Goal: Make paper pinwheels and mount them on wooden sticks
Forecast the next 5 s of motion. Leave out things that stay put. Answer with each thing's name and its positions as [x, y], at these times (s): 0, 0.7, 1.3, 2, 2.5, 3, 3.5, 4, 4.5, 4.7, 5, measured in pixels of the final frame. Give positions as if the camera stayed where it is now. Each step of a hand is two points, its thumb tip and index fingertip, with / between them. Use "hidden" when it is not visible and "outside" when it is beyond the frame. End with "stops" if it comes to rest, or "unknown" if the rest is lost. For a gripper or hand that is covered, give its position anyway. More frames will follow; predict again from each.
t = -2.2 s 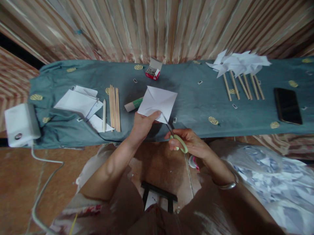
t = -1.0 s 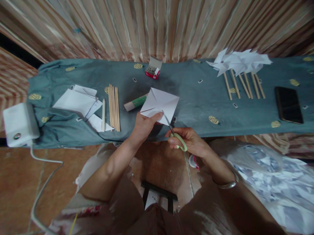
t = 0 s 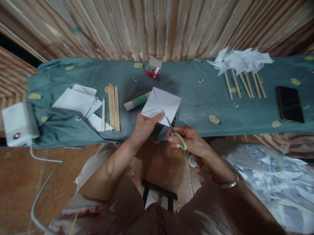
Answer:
white paper square with diagonal cuts: [161, 106] [160, 104] [162, 103] [176, 119] [182, 114] [189, 106] [162, 101] [155, 98] stops
green-handled scissors: [174, 133] [174, 134] [206, 116] [201, 106] [209, 103] [216, 102] [194, 109] [175, 130] stops
left hand: [165, 114]/[161, 114] [163, 112]/[159, 110] [162, 112]/[159, 109] [175, 123]/[172, 126] [171, 122]/[168, 128] [173, 118]/[175, 118] [157, 102]/[161, 99] [150, 99]/[157, 99] stops
right hand: [166, 141]/[169, 141] [166, 144]/[168, 142] [196, 121]/[193, 119] [185, 113]/[189, 107] [192, 109]/[198, 104] [200, 103]/[205, 101] [190, 106]/[182, 111] [170, 137]/[169, 138] [170, 138]/[170, 139] stops

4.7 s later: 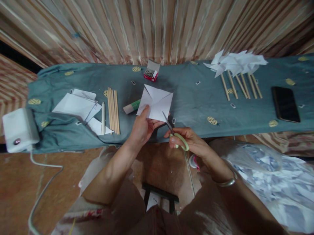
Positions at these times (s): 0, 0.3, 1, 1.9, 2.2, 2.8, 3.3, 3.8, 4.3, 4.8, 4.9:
white paper square with diagonal cuts: [156, 103] [155, 103] [158, 106] [159, 107] [159, 107] [156, 105] [158, 107] [164, 112] stops
green-handled scissors: [173, 133] [173, 133] [174, 133] [173, 133] [173, 133] [175, 135] [196, 130] [194, 116] [195, 110] stops
white glue stick cap: [128, 109] [128, 109] [128, 109] [128, 109] [128, 109] [128, 109] [128, 109] [128, 109] [128, 109] [132, 111] [134, 111]
left hand: [150, 103]/[157, 103] [149, 104]/[156, 103] [153, 108]/[159, 106] [154, 109]/[161, 107] [153, 109]/[161, 107] [150, 108]/[156, 103] [152, 108]/[157, 105] [166, 116]/[173, 119] [171, 120]/[172, 125] [136, 109]/[136, 99] [135, 110]/[135, 101]
right hand: [169, 140]/[168, 141] [167, 142]/[168, 141] [166, 140]/[168, 140] [166, 140]/[168, 140] [166, 140]/[169, 140] [169, 146]/[171, 143] [188, 139]/[190, 134] [193, 122]/[198, 115] [194, 115]/[199, 111] [198, 113]/[203, 108] [198, 113]/[201, 110]

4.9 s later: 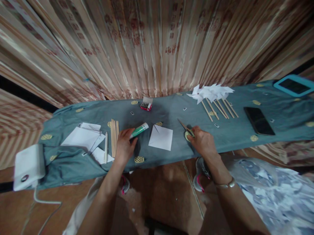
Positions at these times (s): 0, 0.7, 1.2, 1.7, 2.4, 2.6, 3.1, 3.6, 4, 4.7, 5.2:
green and white glue stick: [138, 131] [150, 133] [166, 142] [171, 133] [174, 130] [175, 130] [174, 131] [180, 127] [175, 129] [171, 127] [169, 128]
white glue stick cap: [134, 139] [142, 142] [154, 152] [147, 147] [143, 142] stops
left hand: [135, 137]/[135, 129] [149, 139]/[150, 136] [158, 146]/[161, 146] [154, 145]/[154, 143] [145, 144]/[147, 134] [147, 145]/[150, 136] [164, 154]/[164, 141] [166, 155]/[166, 143] [166, 155]/[166, 143] stops
right hand: [189, 135]/[192, 132] [175, 136]/[174, 134] [160, 148]/[158, 143] [166, 138]/[168, 140] [167, 133]/[166, 133] [168, 133]/[169, 133] [171, 132]/[171, 133] [169, 132]/[173, 133] [164, 137]/[168, 133] [161, 136]/[166, 132] [160, 137]/[164, 133]

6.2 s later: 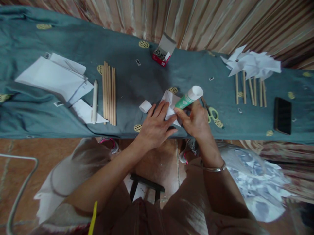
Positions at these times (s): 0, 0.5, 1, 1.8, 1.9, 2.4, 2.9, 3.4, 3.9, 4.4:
green and white glue stick: [188, 99] [187, 95] [185, 97] [187, 99] [187, 99] [188, 96] [185, 97] [188, 96] [212, 96] [196, 101]
white glue stick cap: [145, 106] [145, 106] [145, 106] [145, 106] [145, 106] [145, 106] [145, 106] [145, 106] [145, 106] [153, 107]
left hand: [176, 131]/[176, 117] [176, 131]/[175, 117] [175, 131]/[174, 119] [175, 131]/[175, 117] [175, 131]/[176, 117] [175, 131]/[176, 117] [175, 131]/[175, 117] [175, 130]/[177, 116] [159, 115]/[157, 97] [158, 113]/[154, 103]
right hand: [174, 108]/[181, 104] [174, 104]/[179, 99] [171, 106]/[177, 102] [173, 109]/[179, 105] [173, 109]/[179, 104] [173, 106]/[180, 101] [171, 107]/[178, 103] [176, 103]/[182, 101] [210, 94]/[205, 99] [195, 102]/[191, 104]

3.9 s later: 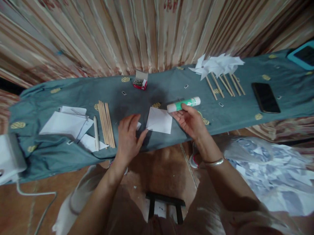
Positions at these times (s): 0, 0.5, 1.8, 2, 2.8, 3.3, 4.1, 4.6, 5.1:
green and white glue stick: [184, 104] [171, 113] [157, 120] [150, 125] [131, 118] stops
white glue stick cap: [138, 125] [143, 125] [143, 130] [137, 134] [120, 125] stops
left hand: [148, 131]/[142, 117] [146, 130]/[142, 122] [147, 134]/[143, 126] [146, 134]/[143, 126] [159, 135]/[161, 129] [164, 134]/[163, 131] [165, 138]/[166, 138] stops
right hand: [181, 104]/[181, 107] [168, 115]/[168, 115] [151, 123]/[153, 123] [144, 128]/[148, 126] [173, 124]/[166, 121] [176, 125]/[167, 122] [171, 136]/[168, 133] [169, 134]/[167, 135] [167, 132]/[167, 133]

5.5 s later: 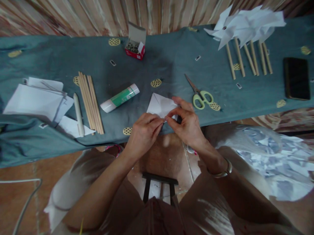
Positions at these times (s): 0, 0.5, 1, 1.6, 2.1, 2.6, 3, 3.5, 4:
white paper square with diagonal cuts: [161, 106] [161, 107] [160, 107] [160, 106] [164, 108] [156, 107] [158, 108] [162, 113] [161, 112]
left hand: [163, 124]/[164, 122] [162, 123]/[164, 122] [162, 123]/[165, 122] [162, 123]/[164, 121] [159, 121]/[161, 119] [161, 126]/[161, 122] [160, 126]/[160, 126] [162, 132]/[162, 131] [162, 132]/[166, 129]
right hand: [167, 117]/[167, 119] [168, 117]/[167, 118] [167, 117]/[160, 115] [169, 121]/[160, 115] [179, 109]/[172, 97] [177, 116]/[168, 109] [175, 125]/[170, 116] [169, 121]/[166, 121] [168, 120]/[165, 121]

